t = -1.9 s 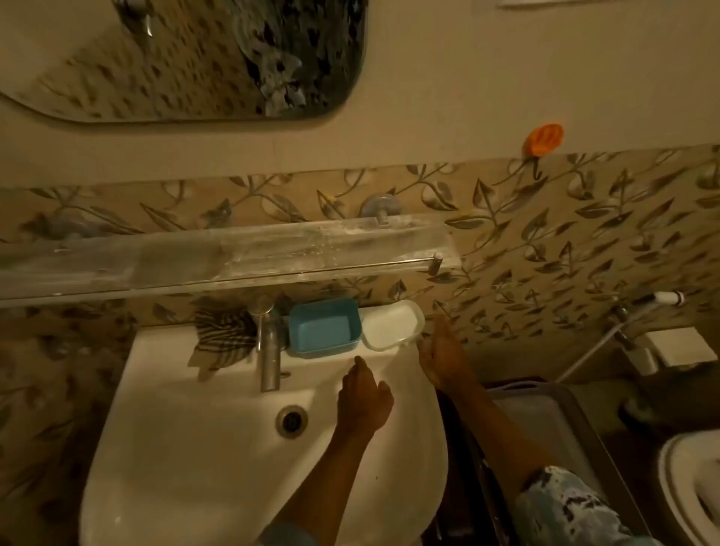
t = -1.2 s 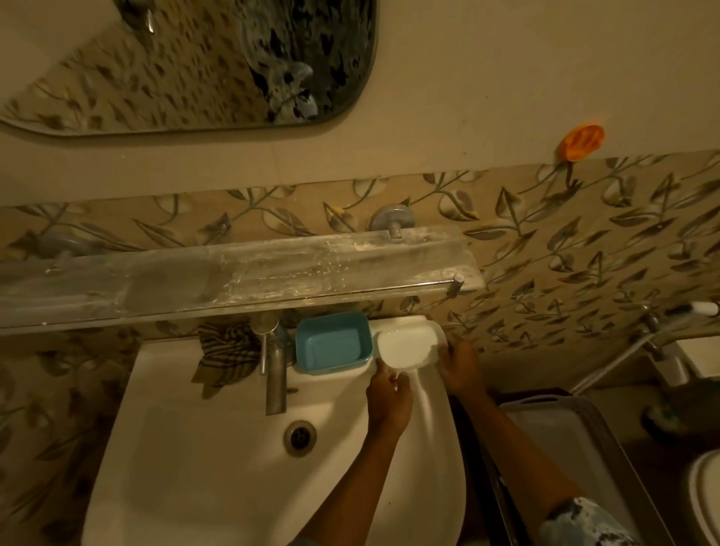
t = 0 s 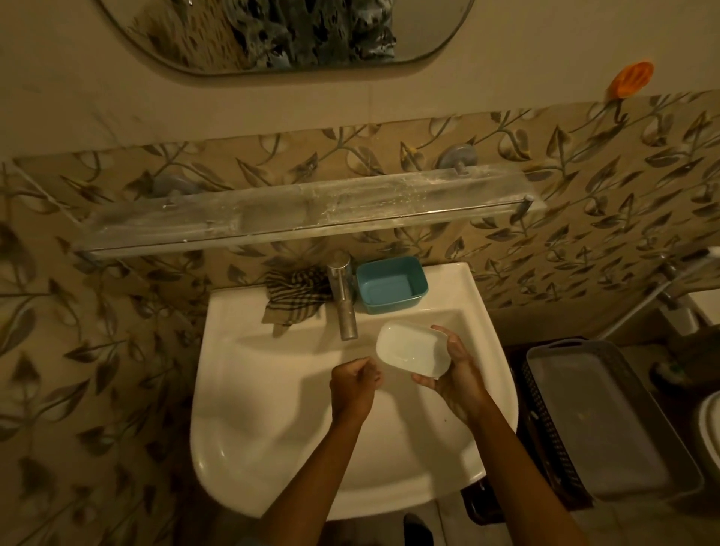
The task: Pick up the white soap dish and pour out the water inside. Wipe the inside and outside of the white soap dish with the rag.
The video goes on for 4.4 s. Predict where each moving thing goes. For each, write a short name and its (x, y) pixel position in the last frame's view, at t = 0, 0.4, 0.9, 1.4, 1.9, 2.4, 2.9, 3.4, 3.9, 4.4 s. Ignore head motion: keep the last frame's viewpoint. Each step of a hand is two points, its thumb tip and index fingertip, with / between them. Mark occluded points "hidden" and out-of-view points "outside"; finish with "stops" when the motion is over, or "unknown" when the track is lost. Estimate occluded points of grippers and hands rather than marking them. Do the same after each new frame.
white soap dish: (413, 349) (416, 341) (424, 335) (428, 320) (424, 299) (415, 325) (418, 334) (427, 344) (446, 361) (449, 343)
striped rag: (296, 295) (296, 295) (296, 295) (296, 295) (296, 295) (296, 295) (296, 295) (296, 295) (311, 288) (304, 307)
left hand: (375, 365)/(383, 364) (320, 397)/(324, 392) (314, 410)/(320, 405) (323, 405)/(333, 405) (323, 398)/(331, 394) (322, 405)/(329, 399) (321, 399)/(328, 393) (314, 350)/(313, 333) (318, 315)/(311, 270) (303, 307)/(292, 300)
right hand: (442, 337)/(430, 327) (446, 329)/(436, 317) (442, 321)/(445, 305) (453, 312)/(442, 294) (448, 295)/(436, 273) (422, 321)/(410, 305) (427, 331)/(419, 316) (438, 335)/(429, 321) (468, 351)/(456, 338) (482, 336)/(470, 324)

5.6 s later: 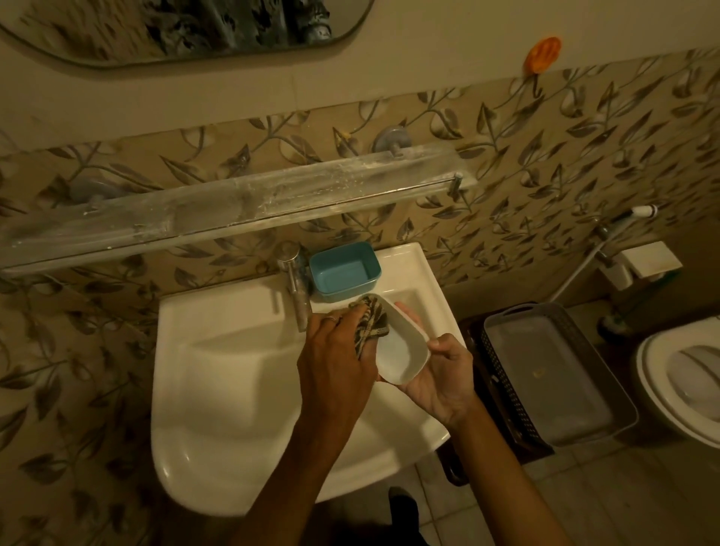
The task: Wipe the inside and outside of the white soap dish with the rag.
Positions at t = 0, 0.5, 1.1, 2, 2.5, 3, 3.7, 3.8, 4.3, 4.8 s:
white soap dish: (394, 341) (407, 358) (402, 352) (410, 355) (416, 352) (418, 331) (406, 269) (407, 267) (414, 267) (417, 268)
striped rag: (369, 322) (414, 367) (383, 346) (411, 376) (405, 364) (388, 326) (437, 355) (438, 353) (421, 311) (437, 351)
left hand: (375, 336)/(361, 305) (405, 380)/(430, 347) (382, 370)/(383, 336) (398, 392)/(418, 364) (400, 383)/(415, 344) (372, 351)/(394, 309) (429, 315)/(433, 284) (431, 312)/(435, 281) (409, 335)/(427, 294) (438, 307)/(439, 289)
right hand: (421, 338)/(385, 305) (416, 327)/(388, 325) (416, 326)/(395, 307) (423, 333)/(401, 313) (428, 327)/(402, 303) (430, 313)/(401, 286) (430, 263)/(403, 228) (434, 262)/(404, 226) (446, 258)/(414, 219) (438, 268)/(418, 226)

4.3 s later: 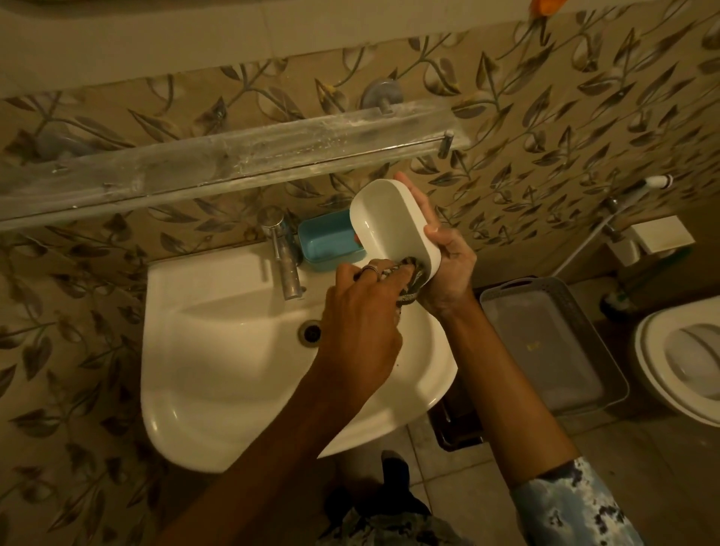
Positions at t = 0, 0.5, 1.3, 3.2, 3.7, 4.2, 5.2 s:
white soap dish: (394, 232) (399, 234) (404, 242) hidden (408, 249) (382, 271) (377, 252)
striped rag: (403, 279) (414, 320) (407, 325) (442, 294) (406, 292) (396, 306) (398, 346)
left hand: (389, 304)/(409, 262) (416, 274)/(420, 256) (417, 283)/(429, 267) (432, 303)/(443, 247) (399, 322)/(412, 264) (373, 342)/(403, 294) (402, 309)/(407, 275)
right hand: (424, 222)/(397, 181) (419, 234)/(402, 189) (421, 245)/(414, 197) unknown

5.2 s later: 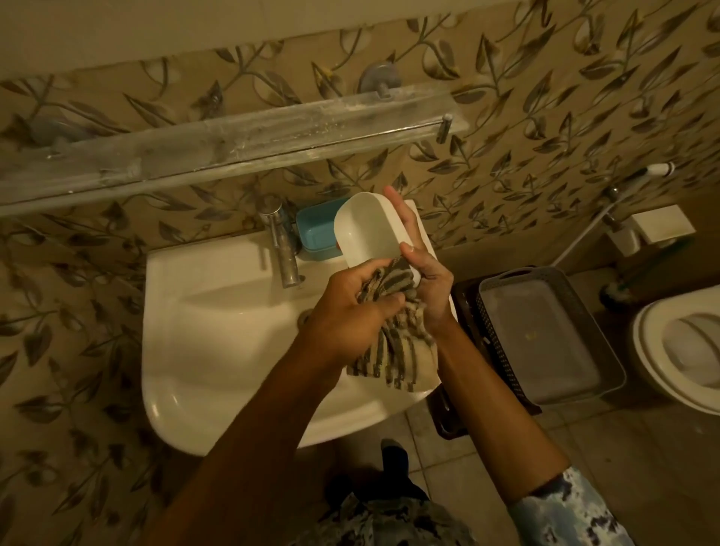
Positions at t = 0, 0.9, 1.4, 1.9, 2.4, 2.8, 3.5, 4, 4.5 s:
white soap dish: (375, 238) (366, 252) (373, 268) (388, 284) (394, 290) (399, 288) (396, 271) (396, 284) (403, 291)
striped rag: (395, 330) (367, 317) (369, 313) (349, 263) (414, 315) (383, 263) (412, 299) (392, 262) (394, 260)
left hand: (399, 293)/(405, 260) (370, 277)/(386, 279) (369, 289)/(374, 261) (350, 281)/(350, 237) (405, 329)/(422, 297) (376, 292)/(385, 247) (412, 301)/(419, 281) (384, 279)/(386, 237) (389, 295)/(401, 256)
right hand: (397, 244)/(386, 198) (375, 267)/(366, 218) (384, 285)/(370, 241) (408, 264)/(386, 241) (419, 277)/(394, 255) (419, 268)/(398, 241) (422, 264)/(405, 236) (418, 268)/(400, 236) (426, 273)/(402, 244)

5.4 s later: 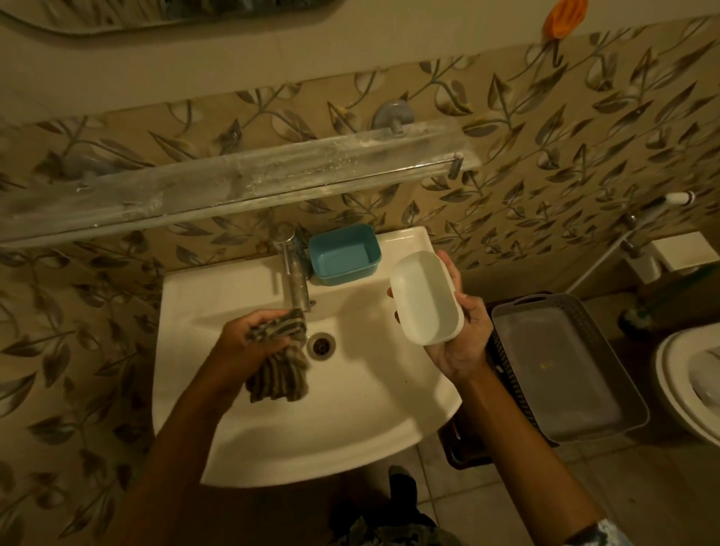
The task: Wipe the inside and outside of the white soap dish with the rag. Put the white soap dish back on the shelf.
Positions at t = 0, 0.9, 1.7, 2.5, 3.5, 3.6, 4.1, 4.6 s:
white soap dish: (425, 297) (392, 306) (227, 231) (191, 173) (194, 179) stops
striped rag: (279, 355) (266, 267) hidden (242, 274) (242, 274) (253, 265) (267, 266) (240, 296)
left hand: (285, 339)/(292, 313) (267, 294)/(259, 258) (224, 278)/(166, 222) (165, 193)/(133, 147) (229, 300)/(225, 274) (247, 291)/(238, 263) (270, 290)/(257, 251) (246, 289)/(230, 283)
right hand: (450, 287)/(431, 258) (414, 293)/(396, 263) (232, 259)/(280, 194) (215, 189)/(240, 156) (347, 269)/(348, 246) (349, 270)/(352, 245) (355, 278)/(351, 251) (363, 273)/(360, 266)

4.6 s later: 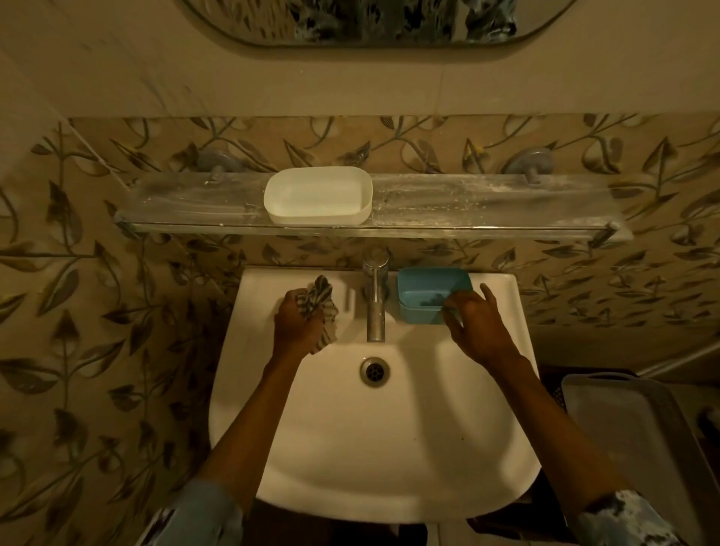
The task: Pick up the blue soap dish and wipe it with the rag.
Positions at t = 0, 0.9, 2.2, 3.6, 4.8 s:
striped rag: (317, 310) (426, 347) (475, 424) (466, 453) (505, 394)
blue soap dish: (434, 295) (445, 402) (463, 371) (452, 373) (496, 373)
left hand: (324, 303)/(309, 292) (428, 366)/(421, 325) (453, 441)/(469, 398) (444, 465)/(470, 432) (479, 425)/(510, 380)
right hand: (446, 314)/(442, 305) (454, 378)/(433, 367) (482, 387)/(464, 362) (480, 381)/(466, 352) (561, 349)/(511, 377)

